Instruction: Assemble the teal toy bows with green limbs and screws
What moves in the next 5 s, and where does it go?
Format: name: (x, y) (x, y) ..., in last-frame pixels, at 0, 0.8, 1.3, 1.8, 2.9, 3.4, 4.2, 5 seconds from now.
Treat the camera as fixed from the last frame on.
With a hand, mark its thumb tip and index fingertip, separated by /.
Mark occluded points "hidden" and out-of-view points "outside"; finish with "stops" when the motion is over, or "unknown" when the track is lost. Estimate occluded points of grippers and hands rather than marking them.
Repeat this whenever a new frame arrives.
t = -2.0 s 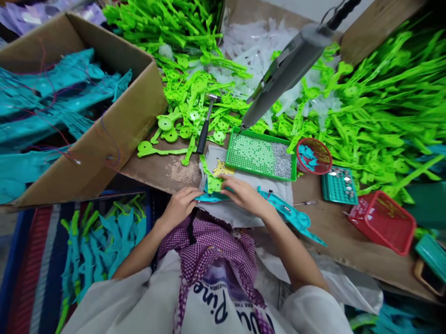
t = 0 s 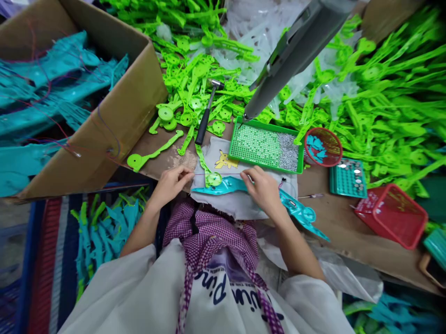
teal toy bow body: (277, 195) (259, 196) stops
black-handled hammer: (208, 111) (208, 111) (199, 107) stops
left hand: (195, 176)/(195, 177) (196, 160)/(205, 156) (195, 156)/(195, 134) (192, 150)/(199, 144) (198, 152)/(200, 151) stops
right hand: (241, 176)/(238, 176) (208, 160)/(207, 163) (206, 155)/(206, 158) (199, 144)/(200, 148) (202, 152)/(202, 154) (198, 152)/(199, 154) (207, 167)/(207, 162) (209, 169)/(210, 171)

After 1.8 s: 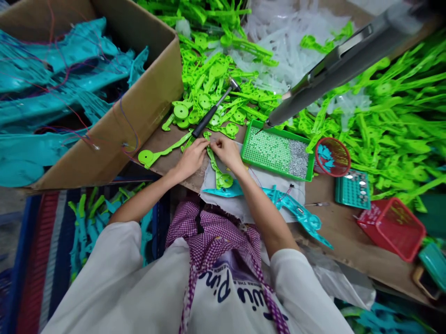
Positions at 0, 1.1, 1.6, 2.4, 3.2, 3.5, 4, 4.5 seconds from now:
right hand: (211, 143)/(212, 147) (214, 152)/(214, 154) (211, 152)/(210, 154) (218, 168)/(218, 162) (220, 170)/(221, 172) (213, 170)/(221, 174) (215, 172)/(221, 173) (226, 175)/(222, 173)

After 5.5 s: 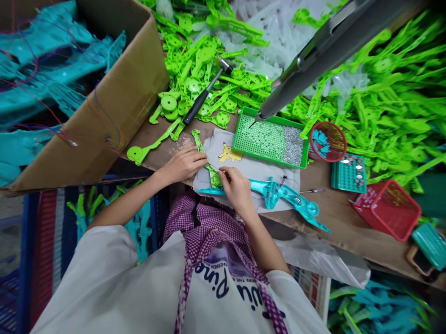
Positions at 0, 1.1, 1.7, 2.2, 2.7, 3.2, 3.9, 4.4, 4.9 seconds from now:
green limb half, hollow side: (209, 167) (209, 169) (213, 175) (214, 176) (213, 178) (214, 178) (216, 177) (211, 164) (211, 164)
left hand: (203, 165)/(209, 165) (208, 165)/(208, 161) (207, 170)/(224, 176) (208, 171)/(228, 179) (212, 172)/(230, 180) (214, 173)/(229, 182) (212, 173)/(233, 173) (182, 163)/(183, 156) (214, 127)/(215, 123)
right hand: (219, 172)/(216, 170) (222, 177)/(217, 174) (233, 182)/(232, 185) (240, 184)/(237, 186) (244, 179)/(241, 181) (254, 180)/(251, 181) (257, 184)/(257, 178) (219, 183)/(218, 172) (223, 185)/(223, 174)

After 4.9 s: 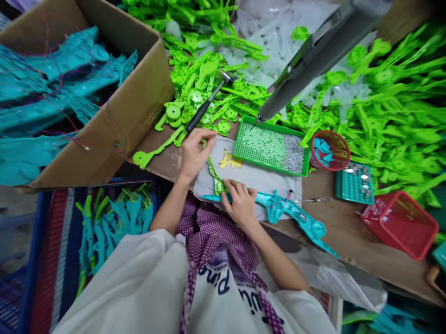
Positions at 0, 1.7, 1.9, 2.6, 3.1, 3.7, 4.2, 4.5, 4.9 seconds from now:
teal toy bow body: (275, 206) (281, 203) (286, 206) (281, 205) stops
translucent plastic limb insert: hidden hidden (251, 28) (201, 174) (203, 164) (208, 167) (211, 170) (212, 172) (212, 175)
right hand: (224, 190)/(224, 180) (220, 192)/(222, 179) (226, 191)/(227, 176) (211, 201)/(207, 186) (237, 187)/(233, 178) (231, 185)/(227, 180) stops

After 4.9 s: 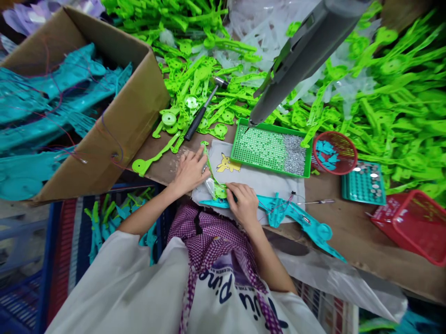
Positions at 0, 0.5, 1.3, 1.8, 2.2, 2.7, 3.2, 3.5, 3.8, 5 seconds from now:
green limb half with disc: hidden hidden hidden hidden (183, 35) (201, 59) (199, 85) (201, 125) (219, 147) (206, 119)
left hand: (206, 169)/(207, 159) (206, 167)/(209, 158) (180, 115)/(179, 100) (204, 82)/(202, 74) (181, 26)/(180, 33) (208, 63)/(203, 62) (202, 92)/(188, 111) (200, 142)/(193, 145) (208, 171)/(216, 162) (193, 61)/(185, 58)
right hand: (227, 190)/(224, 186) (227, 191)/(224, 186) (226, 187)/(222, 176) (223, 191)/(216, 183) (225, 184)/(217, 175) (221, 156)/(210, 149) (216, 123)/(211, 116) (223, 158)/(216, 148) (220, 172)/(226, 166) (233, 202)/(226, 199)

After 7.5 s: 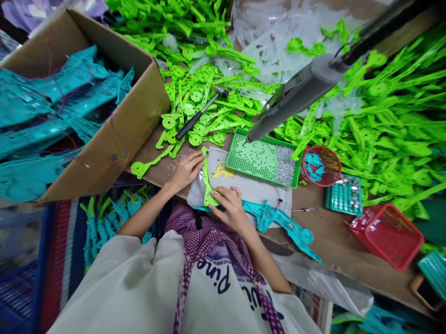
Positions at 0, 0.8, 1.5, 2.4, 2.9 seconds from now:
gray electric screwdriver: (296, 95) (296, 95) (296, 95) (296, 95) (278, 112)
left hand: (203, 164)/(207, 157) (207, 167)/(208, 161) (215, 178)/(210, 160) (214, 175)/(210, 159) (213, 174)/(210, 158)
right hand: (209, 206)/(208, 194) (224, 206)/(215, 199) (220, 207)/(216, 201) (281, 140)/(302, 91) (270, 114)/(251, 119)

